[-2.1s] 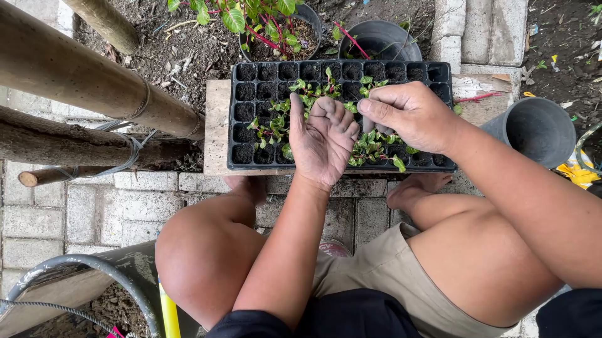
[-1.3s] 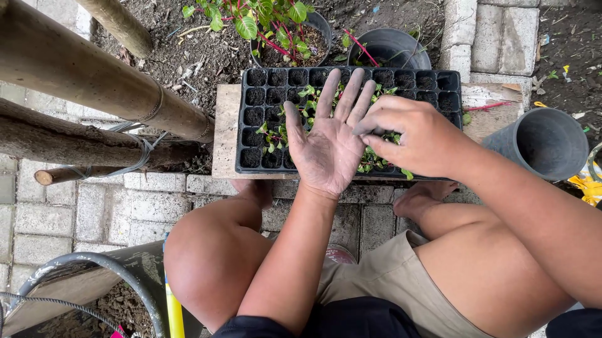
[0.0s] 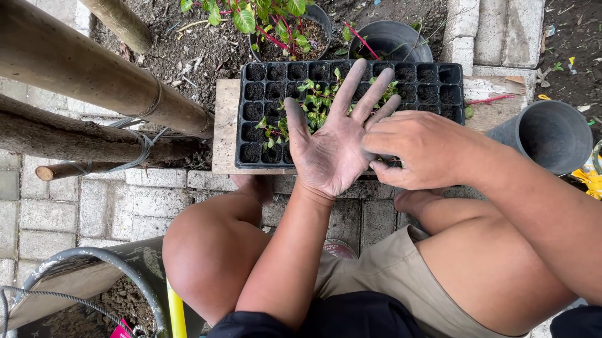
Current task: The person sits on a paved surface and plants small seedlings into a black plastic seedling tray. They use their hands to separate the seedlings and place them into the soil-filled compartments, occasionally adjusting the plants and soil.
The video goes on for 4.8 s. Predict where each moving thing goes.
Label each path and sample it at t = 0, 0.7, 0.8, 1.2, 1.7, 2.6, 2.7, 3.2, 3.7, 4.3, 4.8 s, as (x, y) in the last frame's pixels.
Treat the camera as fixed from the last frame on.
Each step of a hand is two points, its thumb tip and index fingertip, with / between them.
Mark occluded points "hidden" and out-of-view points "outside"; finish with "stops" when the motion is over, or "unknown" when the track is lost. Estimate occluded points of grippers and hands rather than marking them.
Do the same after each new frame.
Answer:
left hand: (288, 101)/(362, 66) (306, 189)/(389, 77) (309, 187)/(390, 78) (326, 170)/(393, 88) (293, 169)/(387, 76) (387, 134)/(379, 80) (309, 176)/(375, 76) (377, 206)/(366, 67) (398, 211)/(370, 71) (405, 206)/(370, 72) (403, 200)/(366, 69)
right hand: (379, 168)/(385, 157) (366, 152)/(359, 144) (366, 151)/(357, 142) (366, 146)/(376, 147) (375, 142)/(378, 138) (371, 156)/(367, 132) (374, 150)/(373, 121) (377, 154)/(373, 120) (380, 158)/(369, 124) (380, 157)/(369, 126) (385, 152)/(386, 128)

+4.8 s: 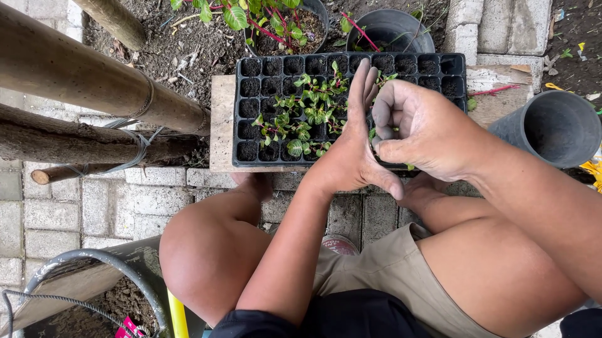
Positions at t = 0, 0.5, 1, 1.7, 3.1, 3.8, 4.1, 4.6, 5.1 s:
left hand: (402, 202)/(361, 64) (377, 207)/(355, 64) (394, 203)/(359, 66) (377, 109)/(372, 96) (375, 119)/(369, 94) (335, 95)/(339, 109) (349, 104)/(347, 103) (357, 117)/(355, 114) (359, 115)/(358, 112)
right hand: (383, 151)/(384, 125) (376, 155)/(370, 124) (377, 156)/(374, 133) (481, 15)/(403, 37) (359, 144)/(333, 107) (418, 128)/(421, 125) (415, 131)/(419, 128) (414, 129)/(419, 126) (418, 95)/(415, 98)

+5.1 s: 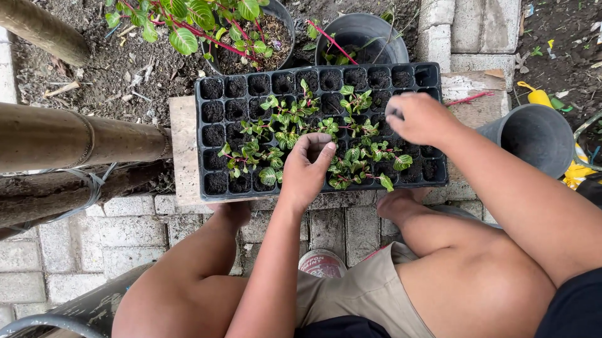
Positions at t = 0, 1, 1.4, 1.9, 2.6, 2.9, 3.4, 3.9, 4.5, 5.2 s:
leafy green seedling: (390, 156) (390, 156) (390, 156) (390, 156) (393, 162) (412, 136) (403, 131) stops
left hand: (332, 147)/(330, 142) (334, 143)/(330, 136) (340, 154)/(338, 142) (339, 172)/(336, 158) (347, 160)/(346, 155) (348, 159)/(346, 154) (348, 161)/(346, 155) (343, 157)/(343, 152) stops
right hand: (393, 115)/(390, 117) (388, 95)/(392, 95) (435, 124)/(427, 119) (412, 154)/(410, 151) (390, 159)/(395, 156) (425, 133)/(427, 137) (421, 130)/(420, 129) (415, 131)/(413, 128) (411, 130)/(412, 121) (418, 132)/(418, 124)

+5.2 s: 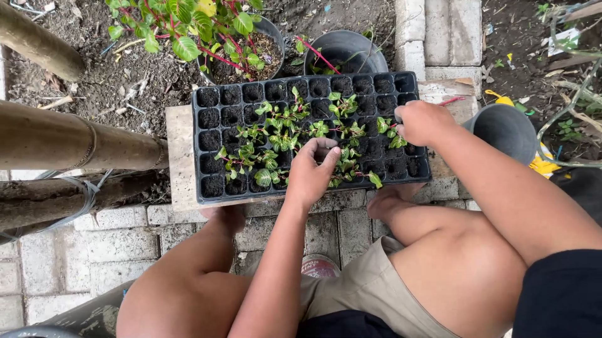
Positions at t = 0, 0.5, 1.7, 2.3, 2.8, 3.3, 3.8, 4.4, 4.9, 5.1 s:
red-stemmed seedling with several leaves: (349, 159) (349, 159) (349, 159) (349, 159) (349, 159) (349, 159) (349, 159) (349, 159) (343, 154) (355, 141)
left hand: (336, 151)/(335, 147) (353, 122)/(351, 123) (320, 167)/(326, 149) (327, 169)/(325, 152) (312, 170)/(317, 153) (310, 170)/(316, 151) (313, 170)/(314, 151) (318, 169)/(314, 150) stops
right hand: (403, 127)/(403, 121) (406, 113)/(406, 117) (351, 151)/(349, 148) (353, 154)/(350, 150) (353, 153)/(351, 148) (351, 151)/(351, 149) (351, 150)/(351, 148) (353, 153)/(349, 146) (353, 151)/(350, 147) (361, 148)/(363, 141)

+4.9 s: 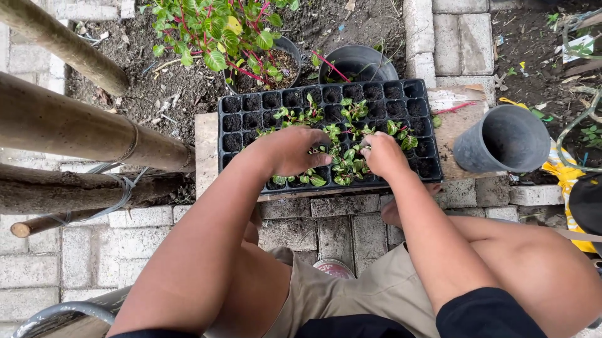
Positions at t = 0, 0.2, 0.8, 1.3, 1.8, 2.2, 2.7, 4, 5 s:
red-stemmed seedling with several leaves: (357, 152) (367, 139) (356, 129) (367, 107) (363, 96) (366, 96) (361, 95) (373, 103) (389, 113)
left hand: (330, 157)/(328, 144) (331, 156)/(328, 142) (354, 138)/(356, 123) (349, 116)/(346, 114) (347, 106)/(342, 106) (349, 111)/(341, 110) (346, 111)/(343, 112) (352, 110)/(348, 111) (347, 112)/(340, 110)
right hand: (366, 150)/(364, 147) (374, 146)/(376, 141) (360, 136)/(361, 130) (356, 123)/(357, 112) (362, 119)/(365, 111) (353, 124)/(358, 117) (362, 118)/(364, 113) (351, 119)/(365, 112) (384, 124)/(386, 114)

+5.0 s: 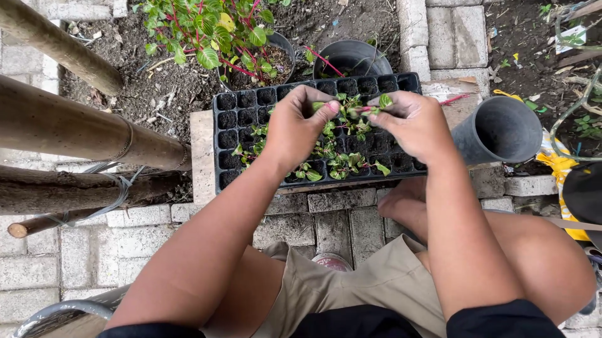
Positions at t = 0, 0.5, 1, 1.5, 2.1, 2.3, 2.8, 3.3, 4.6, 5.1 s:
red-stemmed seedling with several leaves: (375, 106) (370, 141) (365, 140) (365, 134) (363, 130) stops
small red-stemmed cutting: (320, 106) (293, 103) (295, 105) (298, 104) (300, 104) (304, 104) (308, 108) (316, 106) (376, 114) (377, 119)
left hand: (335, 107)/(329, 105) (308, 103)/(303, 102) (311, 105)/(305, 105) (315, 105)/(308, 104) (316, 106)/(309, 103) (321, 108)/(313, 106) (309, 118)/(312, 106) (311, 116)/(309, 112) (292, 141)/(295, 138) (286, 144)/(288, 141)
right hand: (374, 118)/(375, 108) (383, 148)/(383, 141) (379, 149)/(379, 140) (377, 147)/(378, 139) (375, 147)/(376, 140) (375, 147)/(375, 141) (376, 148)/(374, 146) (361, 116)/(359, 111) (381, 115)/(380, 111) (378, 124)/(379, 120)

